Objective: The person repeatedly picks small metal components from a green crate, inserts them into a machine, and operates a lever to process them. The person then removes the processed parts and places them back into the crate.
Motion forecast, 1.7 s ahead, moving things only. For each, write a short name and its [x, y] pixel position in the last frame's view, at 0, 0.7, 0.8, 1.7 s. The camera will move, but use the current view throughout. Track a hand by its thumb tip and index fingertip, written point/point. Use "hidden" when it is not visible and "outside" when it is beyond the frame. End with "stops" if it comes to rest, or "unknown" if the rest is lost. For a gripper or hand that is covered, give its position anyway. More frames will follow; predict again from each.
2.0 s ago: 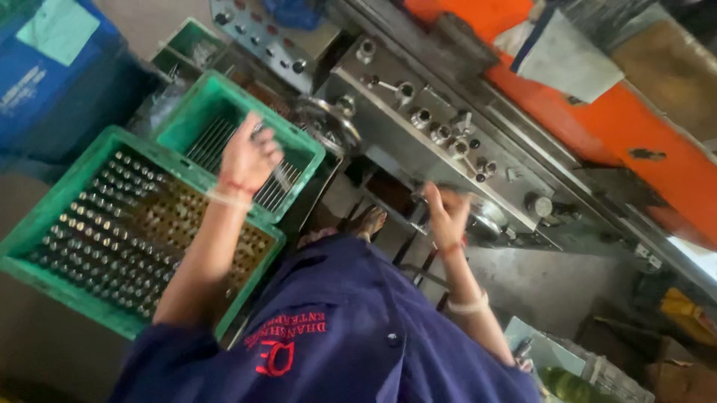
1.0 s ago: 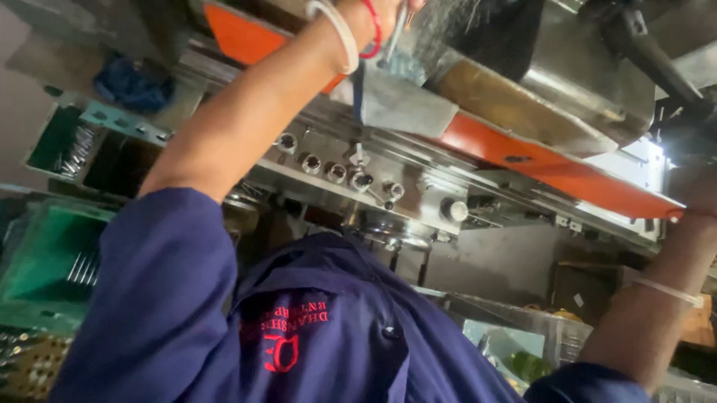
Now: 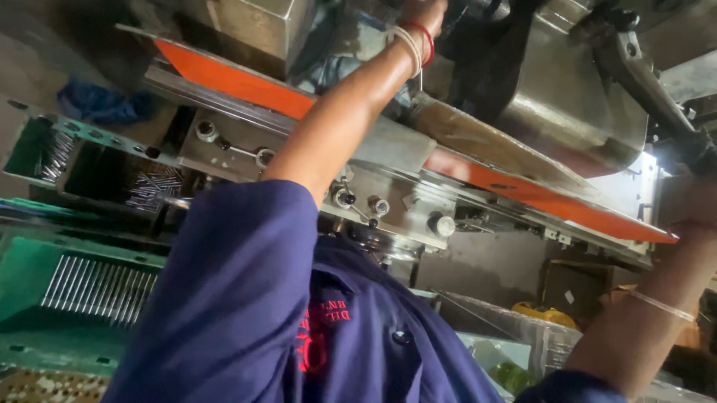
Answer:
steel rod: [420, 76] [438, 42] [437, 45] [437, 54]
long dark machine lever: hidden [667, 94] [666, 95] [656, 116]

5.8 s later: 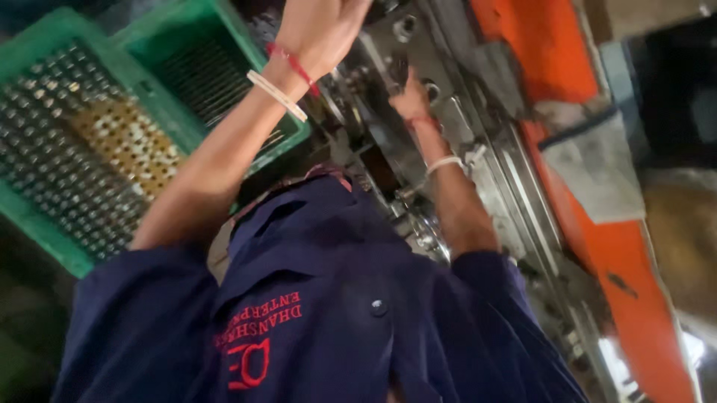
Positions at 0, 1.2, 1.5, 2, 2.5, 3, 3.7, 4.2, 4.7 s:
steel rod: hidden [252, 41] [262, 116] [250, 115] [241, 87] hidden hidden hidden hidden
steel rod: hidden hidden hidden hidden hidden hidden [269, 103] [284, 115] [328, 110]
left hand: outside/[326, 12] [270, 16]/[265, 22] [275, 16]/[277, 29] [237, 32]/[241, 48] unknown
right hand: [397, 94]/[412, 66] [309, 39]/[305, 63] [296, 45]/[296, 63] [261, 90]/[264, 87] [244, 91]/[243, 83] [259, 110]/[253, 103] [263, 113]/[265, 104] [302, 126]/[310, 137] [341, 138]/[351, 139]

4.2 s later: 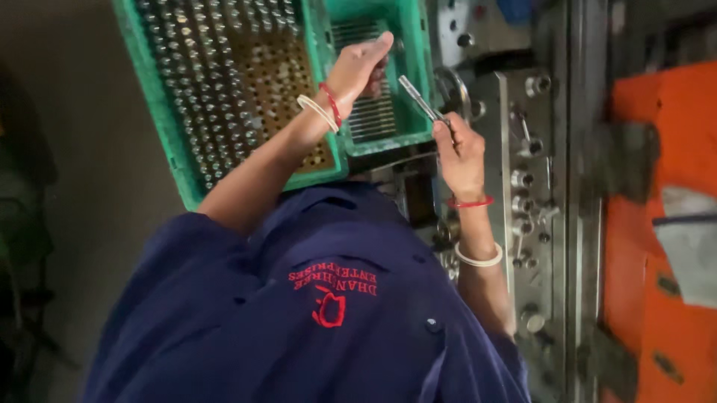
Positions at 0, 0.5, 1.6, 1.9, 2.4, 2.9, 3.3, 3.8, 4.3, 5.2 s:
steel rod: [423, 103] [470, 114] [430, 142] [419, 144] [507, 117] [398, 91] [613, 92] [704, 185] outside outside
left hand: [390, 37]/[383, 72] [480, 70]/[485, 84] [520, 107]/[480, 126] [514, 114]/[473, 126] [546, 125]/[508, 136] [410, 14]/[405, 33] outside/[703, 43] unknown
right hand: [436, 120]/[437, 133] [474, 146]/[485, 151] [507, 153]/[520, 143] [507, 155]/[517, 149] [494, 172]/[496, 204] [529, 231]/[529, 250] [675, 388]/[669, 400] outside unknown

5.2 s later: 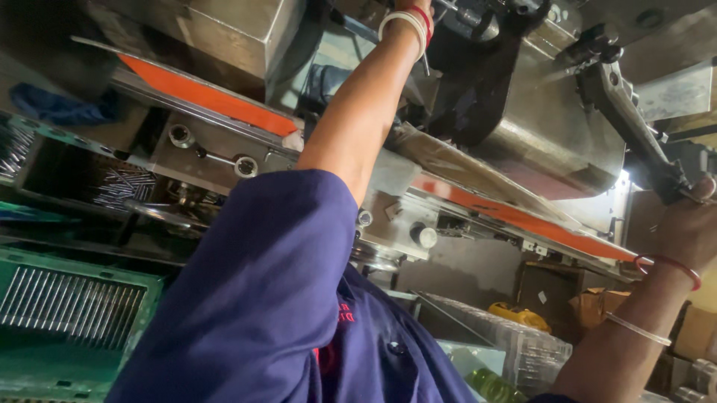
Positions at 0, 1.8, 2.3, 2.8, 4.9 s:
long dark machine lever: [633, 132] [630, 119] [638, 118] [647, 117] hidden
small ball-knob control lever: [216, 158] [216, 158] [216, 158] [216, 158] [215, 113]
left hand: outside/[424, 5] [427, 7]/[420, 10] [428, 17]/[421, 14] outside/[427, 1] [134, 16]/[134, 7]
right hand: [704, 188]/[683, 197] [668, 192]/[666, 198] unknown

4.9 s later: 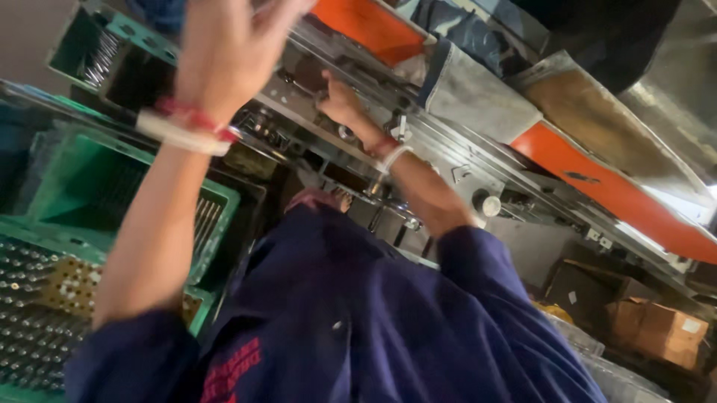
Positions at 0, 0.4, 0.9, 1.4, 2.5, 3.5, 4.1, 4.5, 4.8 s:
steel rod: hidden [185, 107] [192, 123] [172, 136] [159, 177] hidden hidden hidden hidden
steel rod: hidden hidden hidden hidden hidden [219, 195] [144, 190] [213, 173] [220, 168]
small ball-knob control lever: [305, 90] [327, 109] stops
left hand: [287, 3]/outside [201, 87]/[204, 104] [206, 99]/[211, 114] [183, 112]/[192, 134] unknown
right hand: [320, 107]/[318, 74] [277, 111]/[283, 110] [241, 115]/[239, 131] [216, 130]/[217, 146] [164, 180]/[161, 174] [212, 198]/[213, 191] [177, 193]/[188, 193] [231, 178]/[244, 175] [239, 194]/[247, 177]

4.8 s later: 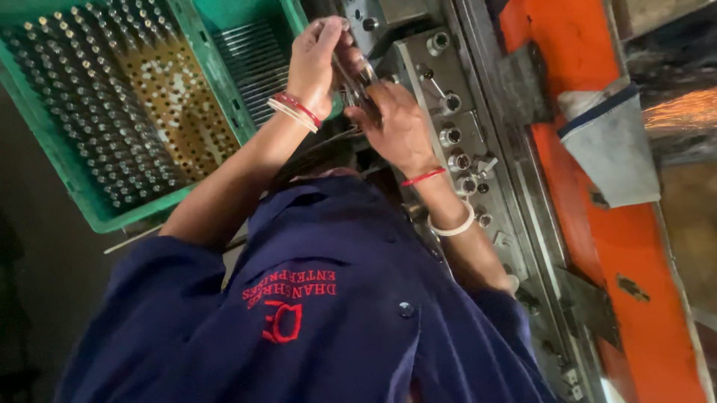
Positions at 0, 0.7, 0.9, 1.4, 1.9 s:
steel rod: [350, 76] [293, 120] [289, 126] [339, 85] [361, 100]
left hand: [335, 18]/[343, 31] [356, 53]/[347, 83] [359, 61]/[347, 91] [362, 67]/[336, 94] [389, 87]/[370, 106]
right hand: [354, 107]/[370, 96] [365, 104]/[366, 91] [363, 103]/[364, 91] [355, 111]/[355, 119] [372, 131]/[379, 160]

